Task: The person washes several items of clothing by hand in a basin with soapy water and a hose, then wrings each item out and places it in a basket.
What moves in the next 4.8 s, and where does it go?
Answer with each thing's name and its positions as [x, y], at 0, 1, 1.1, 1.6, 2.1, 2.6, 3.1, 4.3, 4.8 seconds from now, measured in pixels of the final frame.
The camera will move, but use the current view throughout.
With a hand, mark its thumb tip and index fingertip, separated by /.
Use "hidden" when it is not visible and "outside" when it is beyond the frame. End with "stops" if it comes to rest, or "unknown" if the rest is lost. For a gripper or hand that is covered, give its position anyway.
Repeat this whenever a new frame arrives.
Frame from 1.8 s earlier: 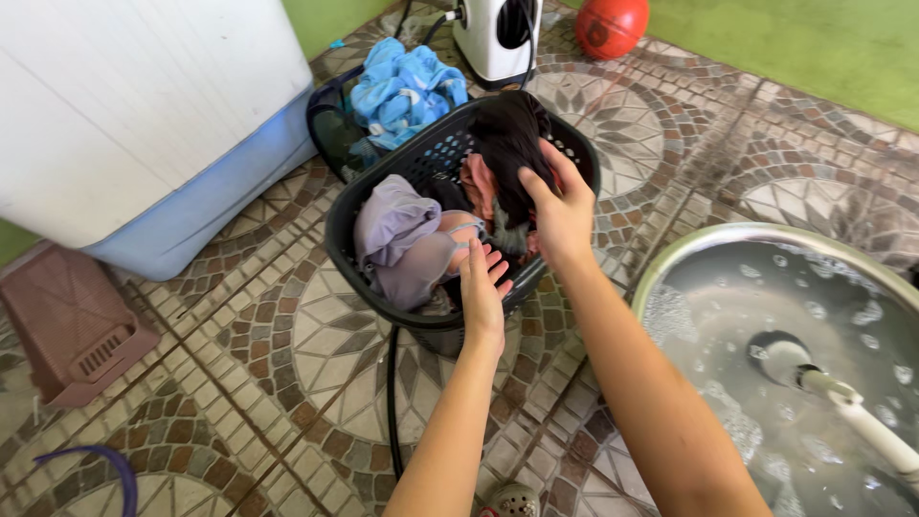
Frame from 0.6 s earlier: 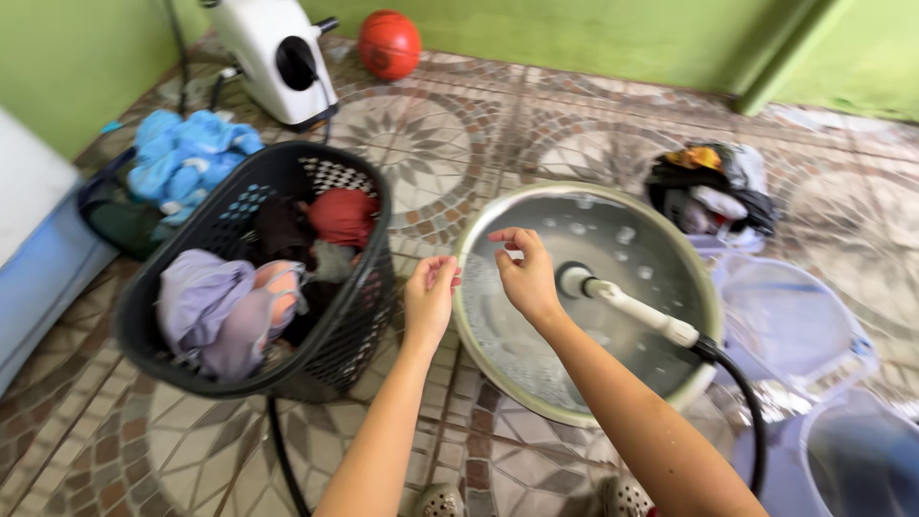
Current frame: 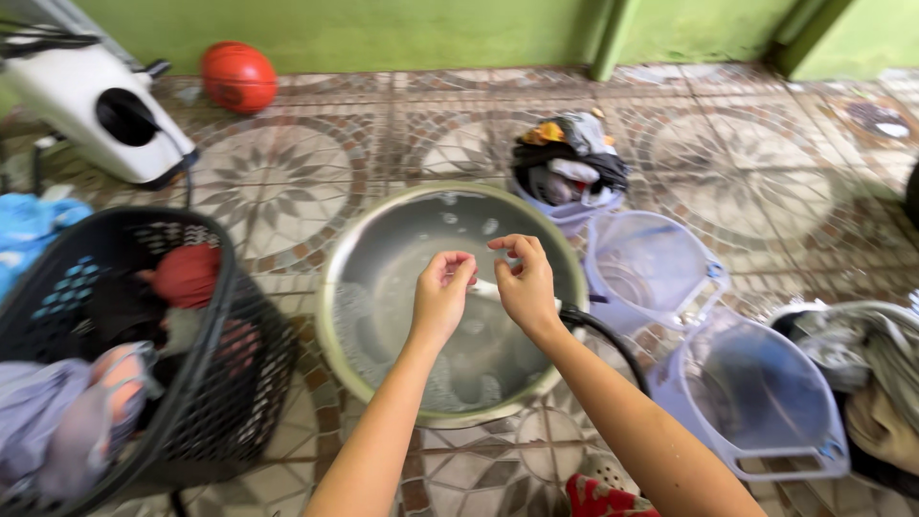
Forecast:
translucent lavender bucket with light handle: [750, 395] [750, 395] [726, 392] [710, 388] [711, 388] [720, 390] [799, 348] [653, 247] [646, 252]
translucent lavender bucket with dark handle: [649, 270] [649, 270] [649, 270] [649, 270] [649, 270] [649, 270] [649, 270] [649, 270] [612, 282]
left hand: [469, 263]/[470, 262] [653, 356]/[636, 340] [644, 371]/[620, 351] [621, 390]/[610, 373] [630, 388]/[603, 371] [635, 393]/[620, 383] [680, 344]/[658, 341] [598, 296]/[579, 284] [600, 300]/[589, 293]
right hand: [500, 262]/[493, 247] [720, 383]/[730, 368] [727, 402]/[748, 388] [729, 448]/[787, 452] [732, 452]/[729, 462] [741, 444]/[741, 460] [848, 388]/[886, 403] [659, 321]/[672, 312] [650, 326]/[636, 324]

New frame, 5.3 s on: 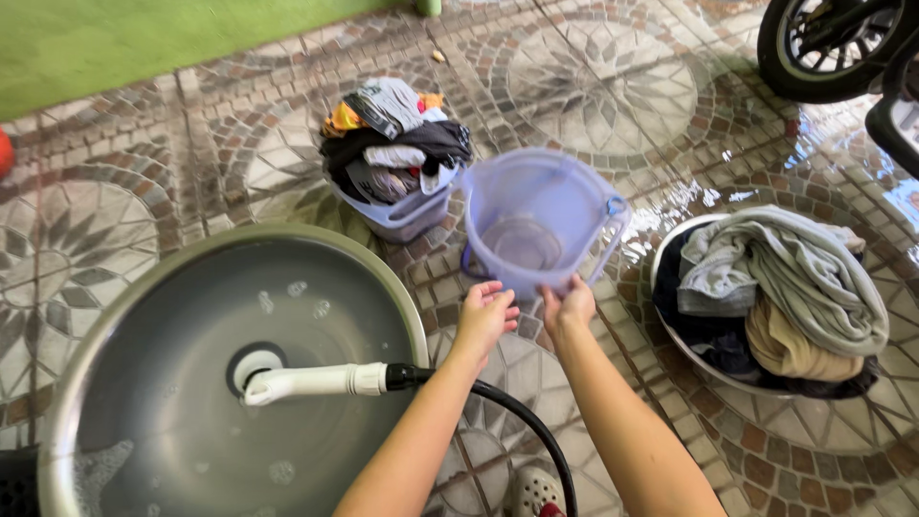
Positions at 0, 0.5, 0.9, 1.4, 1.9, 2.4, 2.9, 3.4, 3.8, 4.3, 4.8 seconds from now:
translucent lavender bucket with light handle: [540, 218] [568, 189] stops
translucent lavender bucket with dark handle: [510, 269] [537, 248] [529, 246] stops
white basin of clothes: [761, 309] [761, 309] [754, 314] [748, 313] [735, 319] [665, 362] [659, 376] stops
grey sweatpants: [790, 270] [790, 270] [790, 270] [790, 270] [771, 286] [702, 334] [708, 350] [673, 336] [688, 333] [651, 251] [361, 327]
left hand: [510, 293]/[500, 284] [517, 304]/[510, 296] [561, 327]/[561, 323] [565, 335]/[565, 331] [580, 344]/[582, 342] [580, 346]/[581, 345] [565, 324]/[568, 321] [564, 326]/[568, 324] [558, 316]/[556, 313] [455, 284]/[473, 269] [158, 370]/[286, 298]
right hand: [578, 278]/[570, 277] [587, 250]/[591, 244] [628, 326]/[654, 311] [643, 362]/[662, 342] [642, 372]/[657, 356] [566, 403]/[576, 397] [559, 369]/[562, 363] [653, 347]/[686, 301] [677, 331]/[711, 294] [696, 264]/[753, 196] [456, 296]/[498, 176]

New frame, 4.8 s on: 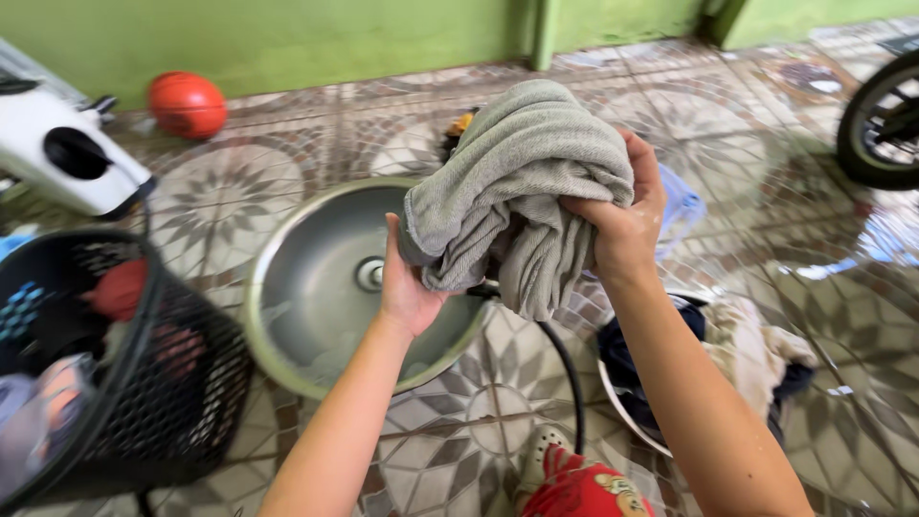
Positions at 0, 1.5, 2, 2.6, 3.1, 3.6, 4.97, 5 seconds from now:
grey sweatpants: [517, 194] [366, 290] [378, 301] [389, 310] [377, 292] [353, 301] [373, 304] [377, 307]
left hand: [385, 219]/[447, 207] [388, 325]/[357, 284] [399, 339]/[364, 287] [362, 318]/[346, 309] [333, 256]/[332, 251] [296, 276]/[273, 267] [275, 299]/[281, 307] [280, 301]/[285, 312]
right hand: [566, 193]/[603, 133] [415, 328]/[401, 279] [421, 331]/[417, 282] [436, 293]/[433, 251] [391, 369]/[391, 333] [378, 363]/[384, 348] [487, 263]/[479, 265] [492, 269]/[479, 274]

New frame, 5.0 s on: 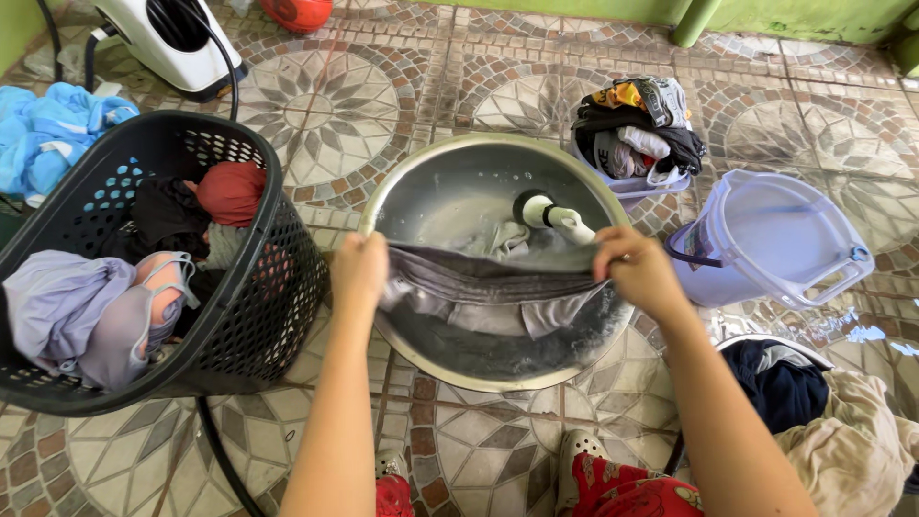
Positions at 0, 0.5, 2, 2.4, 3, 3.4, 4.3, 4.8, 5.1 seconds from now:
grey sweatpants: [495, 284] [500, 281] [491, 275] [507, 272] [506, 275] [502, 278] [515, 306] [504, 279] [501, 290]
left hand: [374, 241]/[373, 253] [468, 307]/[440, 283] [364, 226]/[360, 224] [406, 272]/[424, 259] [477, 320]/[489, 255] [475, 312]/[486, 268] [442, 325]/[457, 299] [381, 264]/[405, 250] [430, 304]/[419, 294]
right hand: [610, 268]/[597, 270] [556, 317]/[540, 272] [606, 236]/[615, 227] [607, 244]/[603, 220] [533, 320]/[526, 268] [529, 321]/[522, 275] [573, 286]/[555, 249] [610, 255]/[602, 222] [573, 308]/[565, 265]

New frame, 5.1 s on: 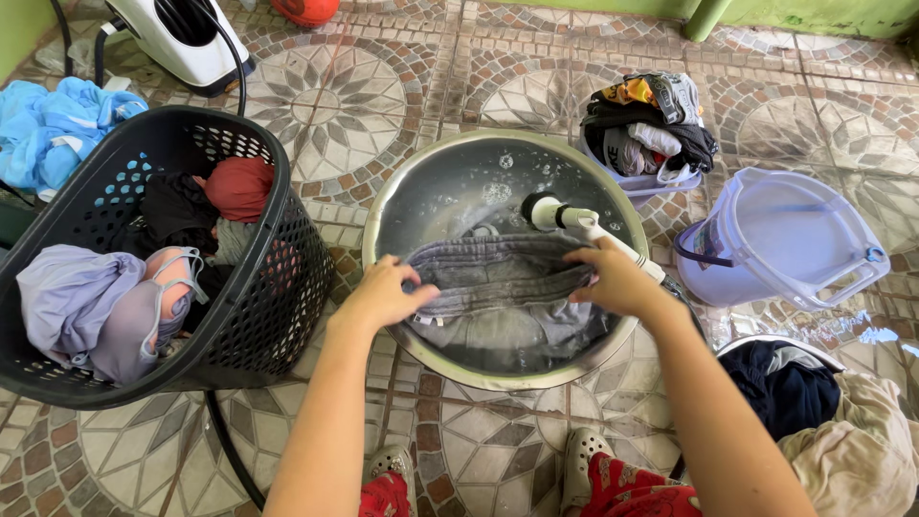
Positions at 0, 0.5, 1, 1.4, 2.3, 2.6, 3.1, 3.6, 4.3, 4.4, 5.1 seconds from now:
grey sweatpants: [500, 284] [495, 281] [500, 282] [507, 284] [509, 292] [516, 287] [509, 278] [512, 271] [511, 272] [514, 277] [512, 261]
left hand: [428, 298]/[417, 287] [388, 282]/[379, 280] [418, 255]/[410, 231] [438, 279]/[422, 269] [476, 309]/[473, 260] [502, 311]/[497, 287] [498, 277]/[492, 257] [492, 226]/[479, 221] [492, 225]/[481, 191] [498, 240]/[485, 193] [491, 234]/[477, 196]
right hand: [573, 303]/[566, 259] [601, 268]/[600, 253] [592, 289]/[589, 258] [598, 274]/[618, 268] [550, 299]/[544, 282] [561, 282]/[553, 266] [550, 269]/[534, 247] [544, 239]/[542, 225] [508, 279]/[516, 239] [516, 288]/[516, 248] [561, 251]/[573, 206]

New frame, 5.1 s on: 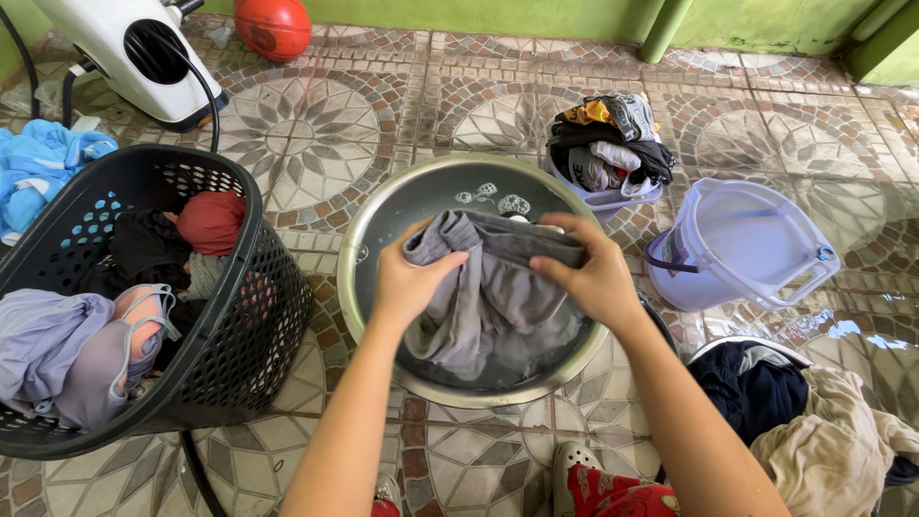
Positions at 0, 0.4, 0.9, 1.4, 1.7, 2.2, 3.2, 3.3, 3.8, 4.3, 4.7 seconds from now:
grey sweatpants: [488, 280] [480, 270] [465, 288] [465, 301] [467, 306] [467, 205] hidden hidden hidden hidden outside
left hand: [466, 256]/[450, 220] [475, 244]/[465, 224] [470, 273]/[450, 251] [457, 290]/[437, 278] [455, 265]/[440, 252] [453, 208]/[455, 176] unknown
right hand: [533, 268]/[542, 224] [489, 285]/[496, 244] [491, 316]/[491, 283] [483, 332]/[487, 292] [486, 279]/[478, 273] [456, 254]/[490, 146] unknown

